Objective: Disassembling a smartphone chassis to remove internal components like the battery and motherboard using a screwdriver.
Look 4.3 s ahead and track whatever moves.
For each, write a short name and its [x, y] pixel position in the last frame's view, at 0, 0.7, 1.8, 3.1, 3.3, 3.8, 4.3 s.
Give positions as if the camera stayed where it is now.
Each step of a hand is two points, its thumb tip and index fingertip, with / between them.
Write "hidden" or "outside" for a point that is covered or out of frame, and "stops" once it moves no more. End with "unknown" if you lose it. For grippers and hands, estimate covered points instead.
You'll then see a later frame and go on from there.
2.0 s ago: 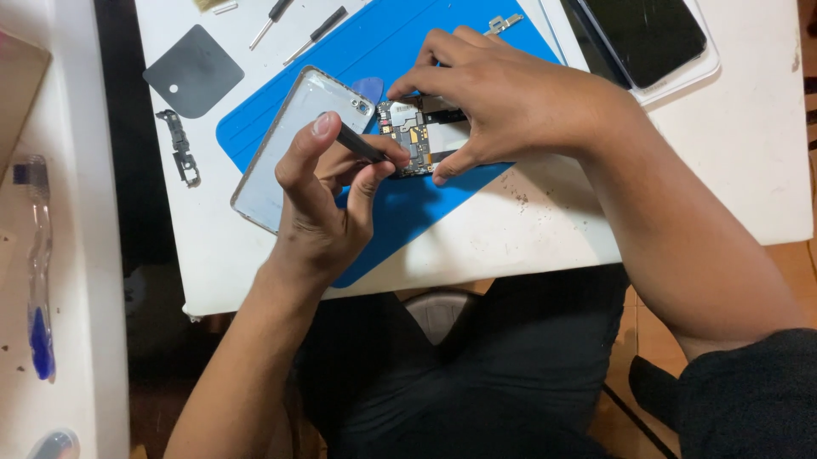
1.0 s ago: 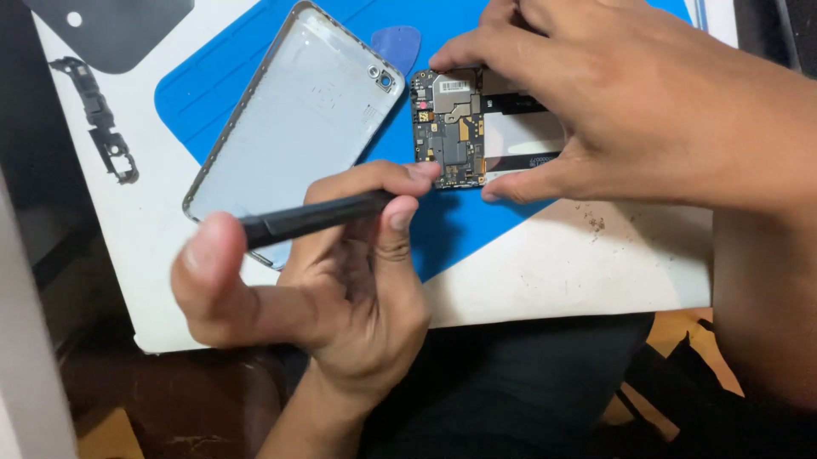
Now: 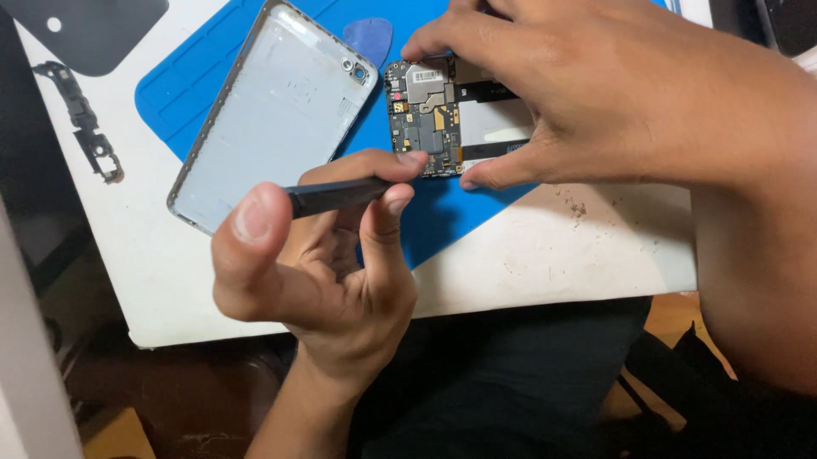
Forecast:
black precision screwdriver: [340, 194] [333, 212] [378, 201] [381, 153] [383, 173] [338, 180] [386, 177]
opened smartphone chassis with motherboard: [480, 115] [500, 114] [501, 137] stops
left hand: [393, 194]/[274, 208] [379, 199]/[282, 235] [406, 208]/[343, 204] [403, 181]/[400, 152] [376, 193]/[405, 177] [416, 159]/[368, 131] [397, 180]/[396, 173]

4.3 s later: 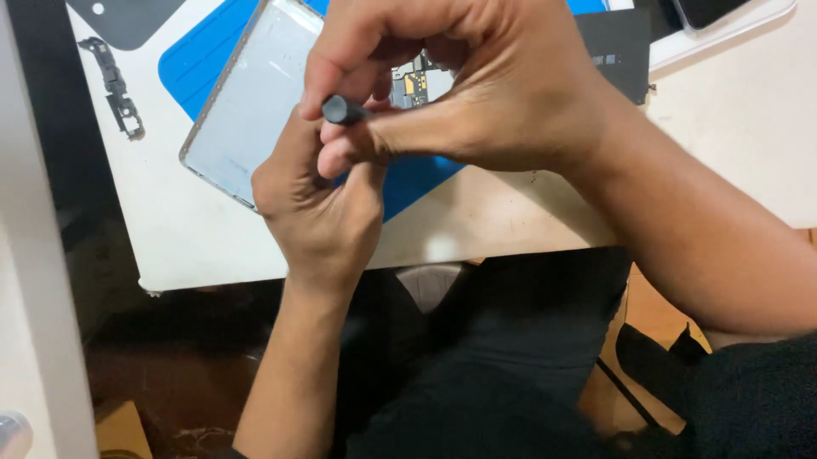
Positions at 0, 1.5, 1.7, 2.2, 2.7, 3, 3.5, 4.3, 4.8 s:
black precision screwdriver: [355, 115] [330, 106] [287, 123] [279, 114] [270, 119] [274, 117] [291, 84] outside outside
opened smartphone chassis with motherboard: [437, 82] [437, 82] [437, 82] [435, 92] [426, 96] [432, 95] [445, 79] [455, 38] [454, 37]
left hand: [369, 130]/[368, 124] [375, 122]/[354, 94] [354, 109]/[335, 114] [340, 100]/[323, 107] [326, 102]/[312, 105] [333, 104]/[315, 102] [369, 97]/[224, 2] [382, 21]/outside [387, 35]/outside
right hand: [321, 165]/[311, 111] [337, 114]/[300, 105] [358, 91]/[325, 82] [415, 141]/[408, 124] [405, 129]/[417, 123] [413, 124]/[413, 122] [444, 148]/[390, 11] [434, 99]/outside [431, 100]/outside

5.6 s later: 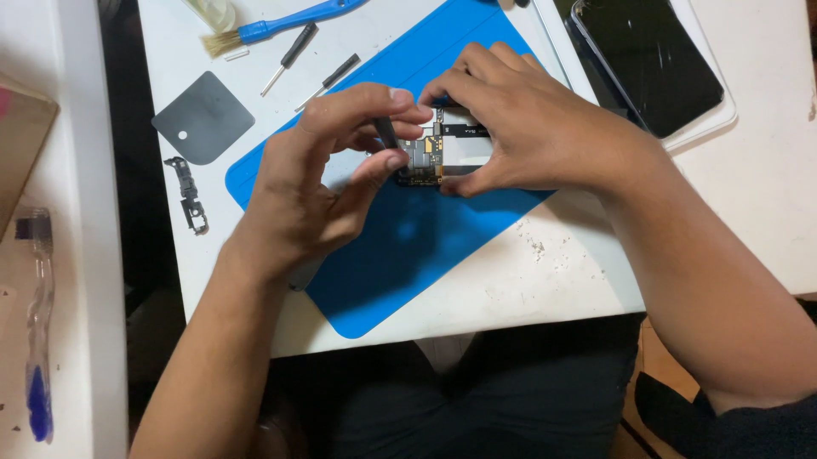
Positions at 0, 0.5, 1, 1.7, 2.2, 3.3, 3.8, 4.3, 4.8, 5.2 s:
black precision screwdriver: [388, 135] [396, 148] [404, 146] [399, 162] [392, 164] [396, 144] [394, 173] [355, 117] [318, 109] [313, 102]
opened smartphone chassis with motherboard: [462, 145] [462, 147] [461, 152] [461, 152] [461, 152] [461, 152] [461, 152] [461, 152] [443, 156] [468, 152]
left hand: [400, 159]/[396, 102] [410, 173]/[405, 112] [419, 167]/[409, 164] [420, 168]/[404, 157] [412, 176]/[413, 164] [423, 171]/[401, 159] [425, 194]/[387, 181] [420, 152]/[385, 142] [390, 121]/[355, 126] [380, 114]/[358, 111]
right hand: [447, 194]/[420, 103] [449, 200]/[422, 108] [382, 193]/[406, 153] [389, 172]/[397, 141] [382, 156]/[381, 136] [387, 161]/[363, 144] [387, 205]/[394, 175] [450, 125]/[424, 113] [404, 171]/[408, 167] [448, 69]/[451, 54]

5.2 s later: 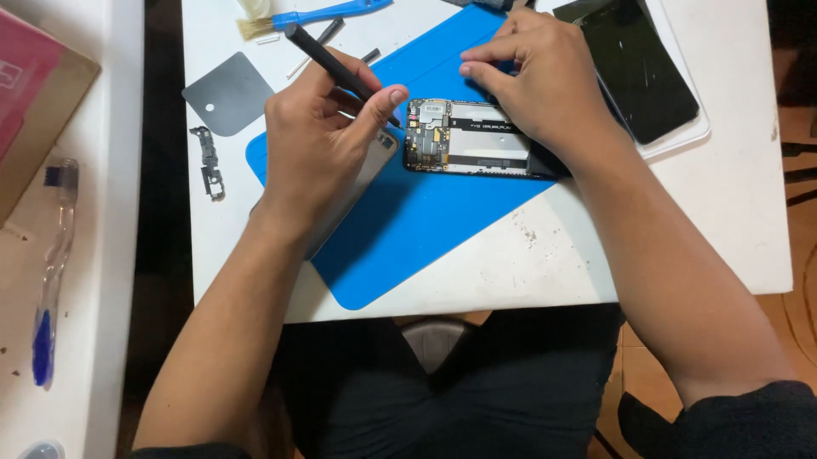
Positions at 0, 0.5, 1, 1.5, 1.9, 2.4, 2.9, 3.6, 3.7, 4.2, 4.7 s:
black precision screwdriver: [342, 75] [329, 68] [335, 76] [340, 81] [341, 82] [337, 79] [353, 93] [383, 108] [383, 107] [387, 113] [387, 112]
opened smartphone chassis with motherboard: [475, 138] [475, 138] [465, 152] [465, 151] [466, 153] [471, 152] [469, 141] stops
left hand: [401, 91]/[381, 89] [387, 82]/[350, 55] [382, 83]/[347, 73] [386, 86]/[351, 78] [383, 89]/[350, 79] [381, 86]/[349, 76] [398, 105]/[365, 92] [425, 131]/[402, 113] [424, 131]/[403, 111] [427, 137]/[406, 117] [425, 137]/[409, 121]
right hand: [460, 66]/[463, 53] [447, 132]/[440, 82] [440, 195]/[428, 120] [442, 198]/[425, 101] [443, 199]/[429, 117] [444, 200]/[415, 111] [441, 185]/[421, 97] [443, 186]/[415, 101] stops

